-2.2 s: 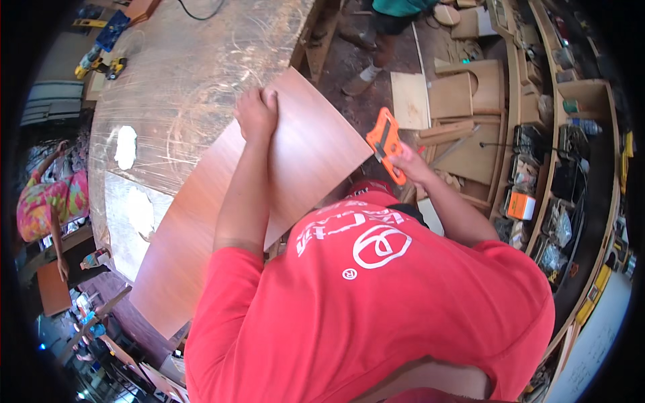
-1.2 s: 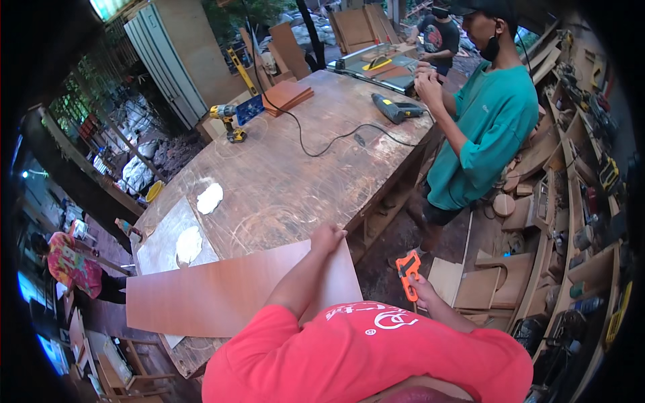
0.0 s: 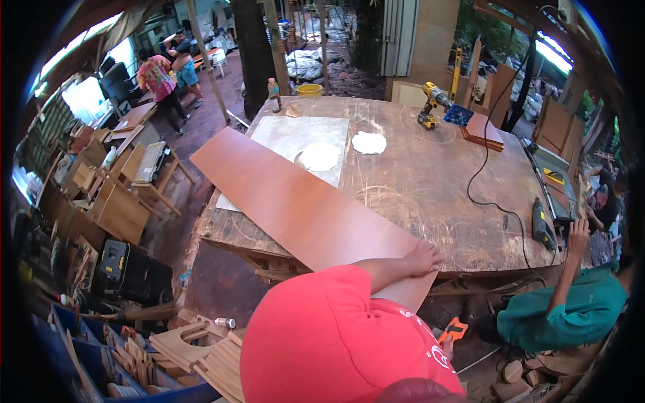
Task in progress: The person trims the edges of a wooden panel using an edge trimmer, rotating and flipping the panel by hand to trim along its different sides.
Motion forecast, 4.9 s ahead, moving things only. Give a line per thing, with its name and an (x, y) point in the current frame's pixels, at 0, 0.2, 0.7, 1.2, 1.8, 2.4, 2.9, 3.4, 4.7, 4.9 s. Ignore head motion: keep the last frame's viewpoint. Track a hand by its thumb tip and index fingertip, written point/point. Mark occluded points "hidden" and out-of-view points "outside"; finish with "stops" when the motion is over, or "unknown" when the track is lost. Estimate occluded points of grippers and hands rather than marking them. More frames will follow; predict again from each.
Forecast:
long reddish-brown wooden panel: (307, 214) (305, 216) (293, 209) (270, 185) (266, 180) (263, 180) (254, 179) (256, 181) (268, 189) (268, 189)
orange edge trimmer: (453, 331) (464, 310) (413, 248) (343, 204) (365, 211) (362, 220) (356, 212) (358, 216) (349, 218) (349, 219)
left hand: (437, 266)/(441, 255) (425, 288)/(435, 275) (358, 273)/(367, 255) (241, 171)/(234, 162) (209, 153)/(206, 152) (199, 164)/(200, 169) (196, 161)/(201, 162) (198, 166)/(202, 164) (236, 128)/(233, 130) (236, 128)/(232, 131)
right hand: (454, 330)/(451, 326) (466, 309)/(464, 304) (410, 246)/(409, 249) (343, 203)/(345, 207) (358, 212)/(358, 219) (360, 216)/(359, 224) (357, 208)/(356, 218) (360, 211)/(359, 221) (352, 216)/(351, 225) (352, 216)/(350, 225)

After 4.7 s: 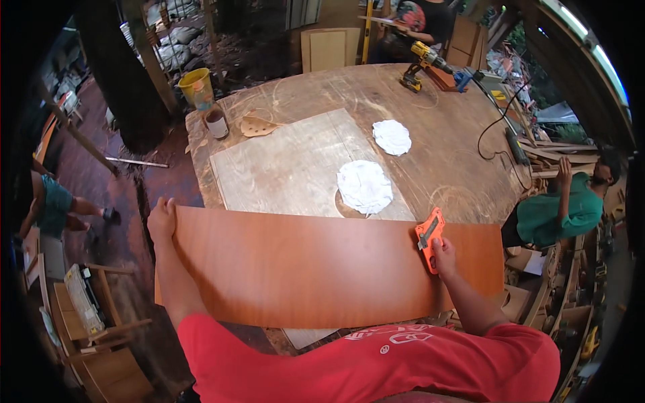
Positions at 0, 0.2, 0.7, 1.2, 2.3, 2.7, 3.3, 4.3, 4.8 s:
long reddish-brown wooden panel: (328, 270) (328, 270) (328, 271) (333, 277) (349, 293) (345, 292) (354, 293) (339, 297) (342, 298)
orange edge trimmer: (430, 238) (431, 238) (432, 237) (429, 234) (409, 210) (405, 208) (407, 226) (352, 270) (351, 271)
left hand: (171, 197)/(166, 202) (171, 197)/(165, 205) (173, 197)/(165, 204) (166, 218)/(161, 221) (199, 369)/(193, 370) (234, 396)/(231, 398) (195, 379)/(184, 379) (171, 323)/(167, 316) (174, 326)/(172, 327)
right hand: (436, 235)/(435, 243) (436, 236)/(435, 244) (437, 236)/(433, 242) (435, 233)/(433, 239) (412, 208)/(411, 212) (411, 206)/(409, 212) (408, 223)/(407, 231) (357, 272)/(360, 268) (356, 274)/(359, 269)

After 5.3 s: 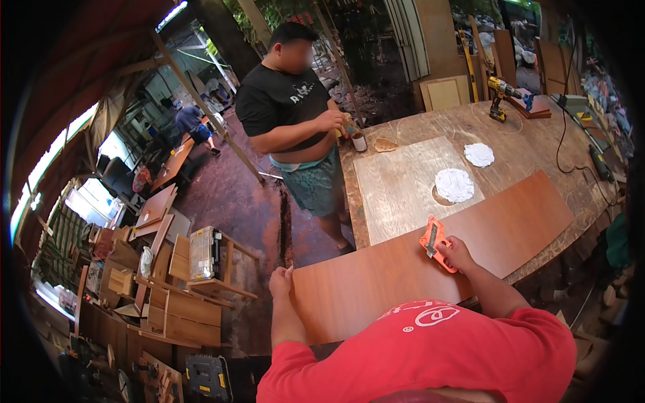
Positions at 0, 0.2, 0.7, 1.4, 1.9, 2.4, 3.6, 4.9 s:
long reddish-brown wooden panel: (428, 268) (428, 267) (430, 269) (452, 252) (452, 253) (440, 264) (384, 284) (435, 259)
orange edge trimmer: (435, 242) (436, 242) (436, 242) (531, 239) (576, 242) (577, 216) (444, 247) (509, 267)
left hand: (291, 266)/(286, 270) (290, 266)/(285, 270) (290, 267)/(290, 273) (287, 266)/(283, 274) (277, 302)/(277, 312) (284, 326)/(279, 331) (298, 310)/(304, 314) (296, 306)/(305, 308)
right hand: (438, 243)/(442, 244) (439, 243)/(442, 244) (439, 243)/(442, 243) (533, 235)/(529, 242) (575, 236)/(573, 240) (572, 211)/(571, 214) (441, 253)/(445, 249) (503, 271)/(507, 267)

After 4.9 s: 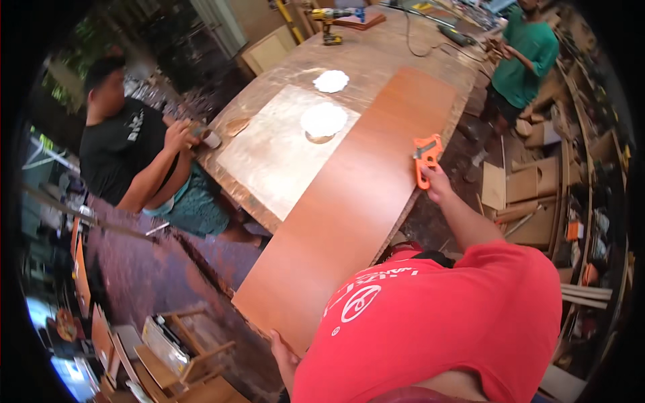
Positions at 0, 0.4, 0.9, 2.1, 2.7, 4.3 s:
long reddish-brown wooden panel: (355, 193) (372, 182) (370, 158) (318, 153) (323, 151) (324, 151)
orange edge trimmer: (426, 157) (422, 142) (404, 103) (324, 63) (331, 62) (354, 74)
left hand: (271, 325)/(279, 319) (258, 333)/(270, 331) (243, 343)/(255, 344) (199, 327)/(217, 310) (232, 263)/(207, 244) (217, 348)/(206, 336)
right hand: (424, 164)/(424, 159) (423, 161)/(421, 147) (408, 118)/(403, 109) (322, 73)/(324, 71) (329, 72)/(331, 67) (349, 76)/(336, 69)

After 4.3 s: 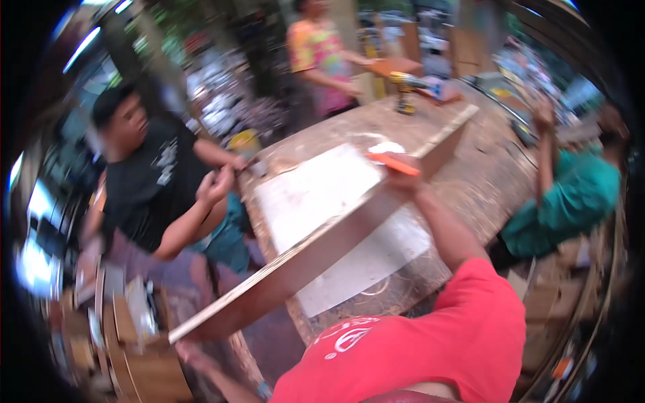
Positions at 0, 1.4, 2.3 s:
long reddish-brown wooden panel: (338, 234) (347, 289) (357, 288)
orange edge trimmer: (393, 163) (366, 204) (358, 236)
left hand: (184, 350)/(180, 336) (228, 342)/(232, 349) (220, 336)/(216, 342)
right hand: (387, 164)/(376, 154) (369, 207)/(372, 201) (362, 236)/(351, 233)

